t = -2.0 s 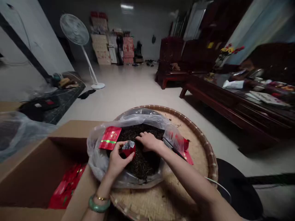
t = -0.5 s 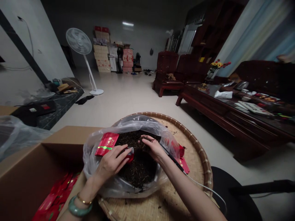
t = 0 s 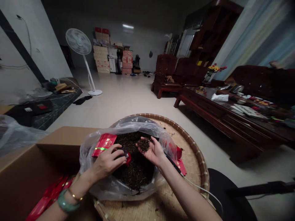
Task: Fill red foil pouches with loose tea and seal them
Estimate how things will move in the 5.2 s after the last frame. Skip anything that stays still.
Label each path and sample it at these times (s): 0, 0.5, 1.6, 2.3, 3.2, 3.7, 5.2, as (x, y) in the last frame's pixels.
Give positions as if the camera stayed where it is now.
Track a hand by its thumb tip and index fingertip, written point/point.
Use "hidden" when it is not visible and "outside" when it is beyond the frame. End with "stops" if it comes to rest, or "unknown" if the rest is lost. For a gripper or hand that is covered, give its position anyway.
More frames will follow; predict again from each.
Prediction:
handful of loose tea: (144, 145) (145, 148) (135, 147) (133, 147) hidden hidden hidden
left hand: (124, 160)/(125, 159) (124, 157)/(126, 161) (129, 155)/(130, 155) stops
right hand: (149, 136)/(142, 138) (144, 146)/(143, 140) (138, 155)/(130, 145) (132, 149)/(128, 145) (134, 148)/(129, 149) (134, 148)/(131, 141) (138, 149)/(134, 140)

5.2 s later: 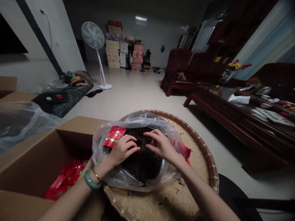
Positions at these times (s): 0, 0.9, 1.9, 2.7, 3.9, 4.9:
red foil pouch: (136, 149) (138, 147) (146, 154) (148, 169) (146, 162) (148, 164)
black handheld heat sealer: (182, 163) (182, 163) (182, 163) (182, 163) (178, 155) (169, 152)
left hand: (138, 148)/(137, 148) (136, 147)/(140, 141) (148, 156)/(148, 150) (147, 152)/(146, 154) (155, 160)/(153, 155) (156, 168)/(153, 163)
right hand: (147, 144)/(143, 135) (142, 148)/(141, 148) (151, 154)/(149, 145) (148, 153)/(151, 157) (169, 156)/(167, 145) (161, 154)/(157, 145)

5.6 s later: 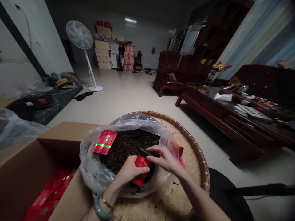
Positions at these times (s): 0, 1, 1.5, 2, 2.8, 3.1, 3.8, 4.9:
red foil pouch: (141, 169) (140, 168) (141, 170) (90, 164) hidden hidden hidden hidden
red foil pouch: (105, 142) (105, 142) (105, 142) (105, 142) (116, 153) (119, 159) (136, 181) (136, 162)
black handheld heat sealer: (154, 155) (169, 160) stops
left hand: (149, 170)/(144, 166) (142, 153)/(144, 155) (140, 152)/(142, 160) (128, 154)/(131, 146) (108, 147)/(115, 147) (119, 157)/(119, 149) (137, 171)/(133, 169) (127, 157)/(134, 154)
right hand: (148, 157)/(144, 153) (143, 152)/(145, 158) (144, 160)/(144, 160) (127, 154)/(127, 135) (151, 156)/(146, 154) (143, 164)/(141, 161) (143, 168)/(141, 156) (137, 163)/(132, 162)

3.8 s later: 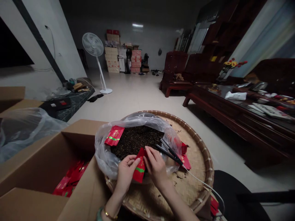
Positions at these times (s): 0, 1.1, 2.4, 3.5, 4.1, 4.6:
red foil pouch: (140, 166) (140, 151) (126, 141) (129, 141) (133, 141) (135, 142)
left hand: (141, 159)/(139, 158) (133, 147)/(139, 146) (127, 144)/(124, 137) (131, 145)/(128, 137) (135, 145)/(130, 133) (136, 146)/(136, 137)
right hand: (146, 157)/(145, 146) (141, 151)/(137, 152) (140, 158)/(134, 143) (149, 138)/(145, 135) (151, 137)/(146, 135) (151, 135)/(149, 132)

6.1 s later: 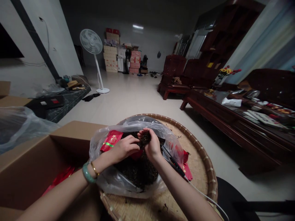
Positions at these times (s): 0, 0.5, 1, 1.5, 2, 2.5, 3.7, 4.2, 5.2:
handful of loose tea: (145, 138) (139, 142) (139, 143) hidden hidden hidden hidden hidden hidden
left hand: (138, 148)/(140, 151) (136, 149)/(136, 150) (135, 150)/(136, 151) (134, 149)/(136, 149) (134, 148)/(134, 149) (134, 149)/(136, 149) (133, 149)/(136, 151) stops
right hand: (149, 128)/(146, 130) (140, 141)/(135, 133) (138, 147)/(135, 135) (139, 149)/(134, 143) (137, 148)/(132, 142) (140, 147)/(136, 148) (147, 143)/(145, 141) (144, 144)/(139, 143) (137, 160)/(136, 154)

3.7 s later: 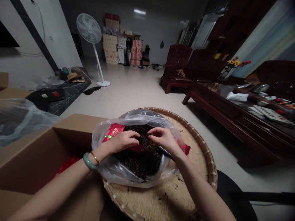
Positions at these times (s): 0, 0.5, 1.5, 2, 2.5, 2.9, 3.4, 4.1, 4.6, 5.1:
red foil pouch: (137, 147) (136, 147) (137, 148) (138, 145) (139, 151) (142, 151) (143, 156) (143, 159) (147, 162) (146, 164)
black handheld heat sealer: (169, 155) (169, 155) (169, 155) (169, 155) (169, 155) (169, 155) (169, 155) (173, 153) (166, 154) (162, 150)
left hand: (135, 142)/(138, 144) (136, 143)/(137, 143) (137, 146)/(137, 145) (139, 145)/(140, 139) (142, 140)/(141, 140) (142, 139)/(140, 139) (148, 147)/(146, 148) (152, 154)/(150, 150) (157, 161)/(155, 157) (158, 160)/(154, 159)
right hand: (149, 137)/(147, 135) (146, 137)/(141, 136) (139, 153)/(138, 147) (142, 145)/(141, 146) (144, 146)/(143, 146) (144, 144)/(145, 145) (147, 145)/(149, 148) (165, 153)/(166, 142) (159, 158)/(155, 146) (154, 152)/(149, 148)

